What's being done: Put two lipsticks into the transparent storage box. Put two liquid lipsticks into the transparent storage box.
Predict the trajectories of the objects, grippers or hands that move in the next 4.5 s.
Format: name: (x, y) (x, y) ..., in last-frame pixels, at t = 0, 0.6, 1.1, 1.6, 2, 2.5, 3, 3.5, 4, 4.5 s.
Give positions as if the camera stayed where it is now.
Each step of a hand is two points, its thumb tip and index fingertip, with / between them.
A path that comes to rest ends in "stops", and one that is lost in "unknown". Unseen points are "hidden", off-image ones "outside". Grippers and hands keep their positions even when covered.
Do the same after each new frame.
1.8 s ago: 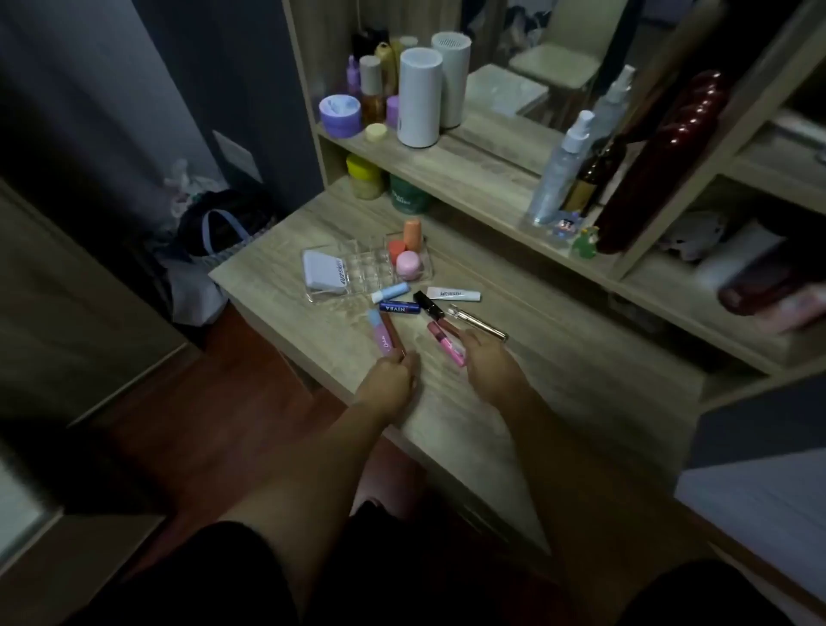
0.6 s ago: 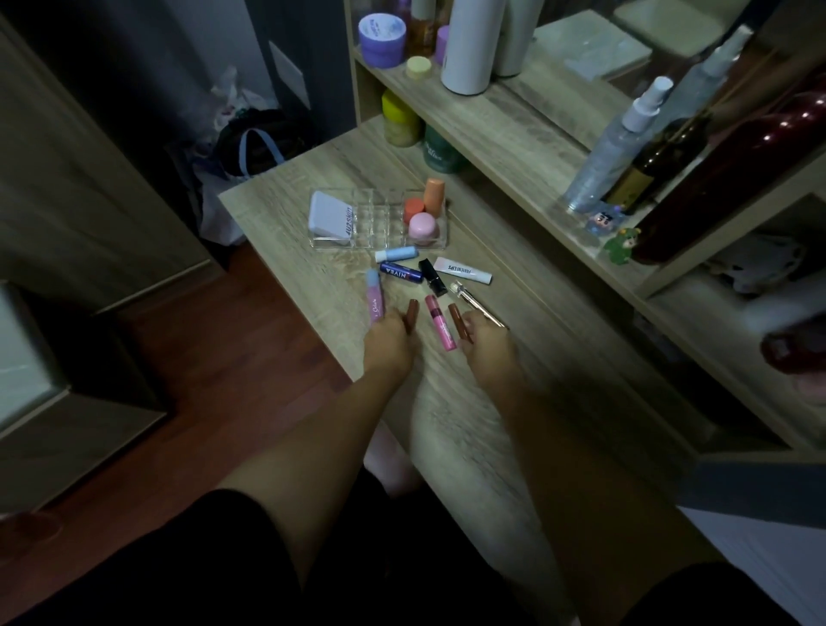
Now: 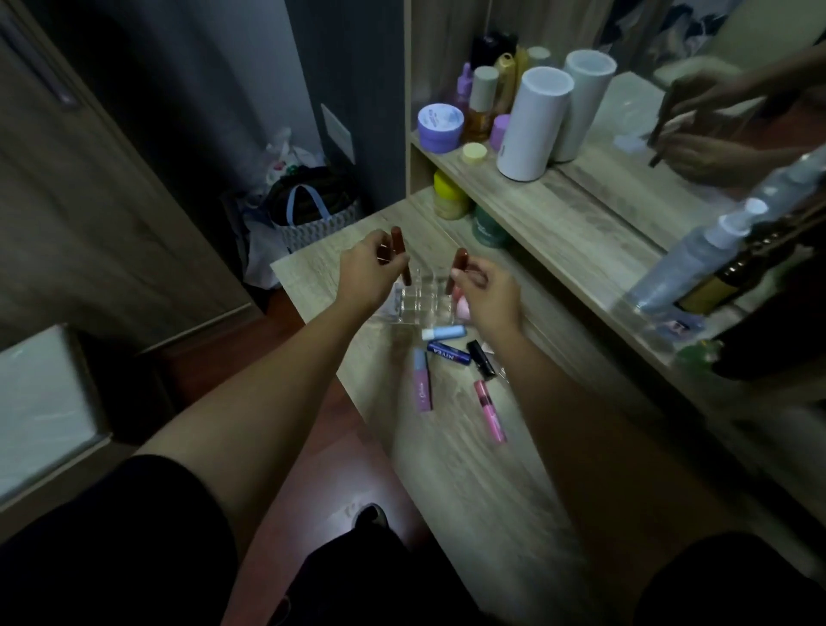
slim brown lipstick: (401, 256) (414, 269) (414, 271) (410, 262) stops
slim brown lipstick: (456, 271) (432, 266) stops
purple liquid lipstick with blue cap: (422, 379) (422, 379) (422, 379) (422, 379) (422, 379) (422, 379) (425, 379) (423, 372) (397, 293) (398, 276)
shiny metallic liquid lipstick: (528, 397) (528, 397) (528, 397) (528, 397) (528, 397) (528, 397) (528, 397) (525, 392) (491, 289) (455, 266)
left hand: (403, 255)/(395, 253) (410, 269)/(405, 262) (407, 272)/(402, 256) (403, 288)/(389, 266) (422, 366)/(412, 345) (432, 392)/(409, 380) (442, 393)/(417, 385) (432, 384)/(418, 381) (411, 297)/(395, 294) (410, 282)/(393, 277)
right hand: (457, 274)/(460, 261) (429, 274)/(432, 260) (428, 278)/(435, 259) (460, 282)/(466, 256) (487, 361)/(490, 335) (495, 413)/(502, 390) (490, 415)/(499, 396) (526, 397)/(528, 383) (481, 302)/(491, 287) (457, 276)/(460, 264)

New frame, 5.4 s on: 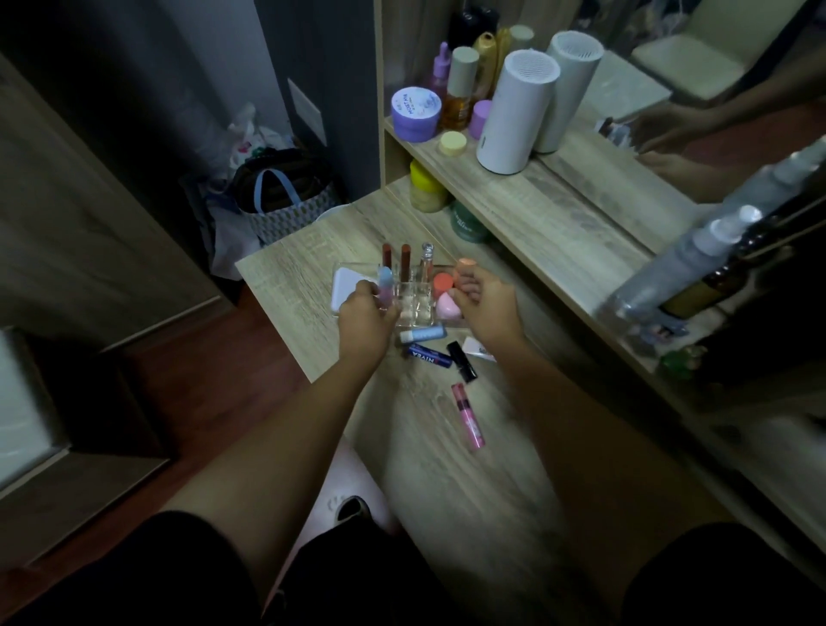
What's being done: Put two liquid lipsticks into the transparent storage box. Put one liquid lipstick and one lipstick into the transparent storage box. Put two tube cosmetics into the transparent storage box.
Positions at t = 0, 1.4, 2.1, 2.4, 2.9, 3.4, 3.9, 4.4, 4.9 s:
pink lip gloss: (469, 416) (403, 298) (404, 287) (405, 282) (406, 276) (406, 283) stops
white squeeze tube: (476, 348) (454, 287) (427, 282) (428, 289) (423, 286) stops
light blue lip balm: (422, 334) (422, 334) (422, 334) (422, 334) (422, 334) (426, 335) (393, 343) (380, 335) (384, 302)
dark blue Nivea lip balm: (430, 355) (430, 355) (430, 355) (430, 355) (430, 355) (427, 355) (421, 355) (419, 339) (409, 303)
left hand: (396, 305)/(378, 296) (416, 303)/(409, 292) (405, 283)/(400, 274) (405, 286)/(397, 277) (406, 279)/(395, 268) (410, 345)/(420, 331) (380, 354)/(379, 345) (383, 349)/(375, 348) (385, 310)/(380, 308)
right hand: (455, 294)/(458, 272) (466, 295)/(466, 281) (438, 292)/(439, 279) (437, 297)/(437, 280) (438, 298)/(439, 280) (439, 353)/(434, 341) (429, 361)/(428, 345) (422, 348)/(424, 334) (407, 319)/(413, 304)

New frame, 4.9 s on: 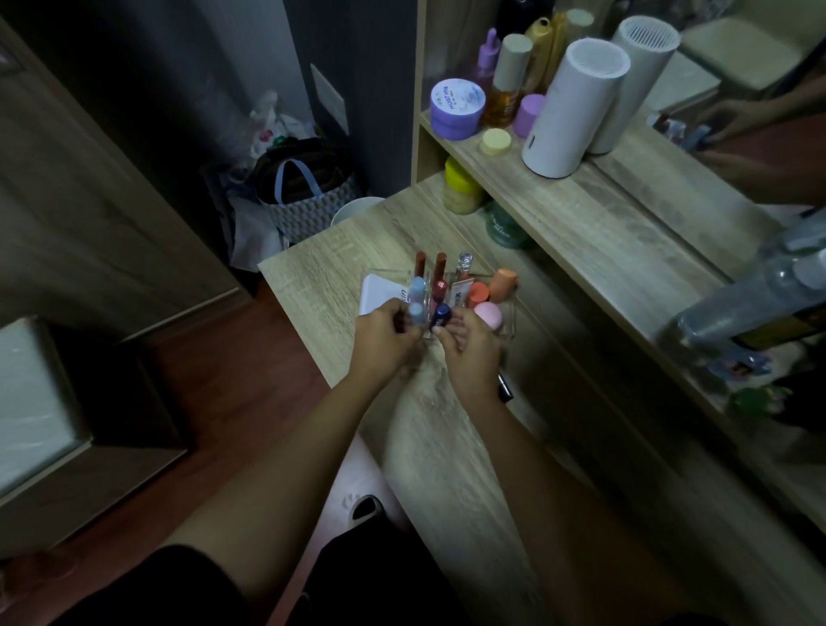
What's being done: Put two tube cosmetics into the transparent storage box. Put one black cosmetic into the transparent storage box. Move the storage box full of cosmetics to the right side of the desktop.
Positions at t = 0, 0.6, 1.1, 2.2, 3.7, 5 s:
black lipstick: (503, 386) (503, 386) (503, 386) (462, 315) (456, 318) (456, 318)
transparent storage box: (435, 307) (435, 307) (435, 307) (435, 307) (435, 307) (551, 419)
left hand: (417, 323)/(411, 320) (415, 320)/(411, 319) (406, 331)/(405, 327) (439, 416)/(436, 373) (390, 352)/(362, 332) (507, 431)/(505, 362)
right hand: (440, 332)/(446, 316) (442, 333)/(444, 316) (446, 333)/(449, 313) (467, 322)/(475, 300) (472, 349)/(517, 316) (574, 485)/(621, 468)

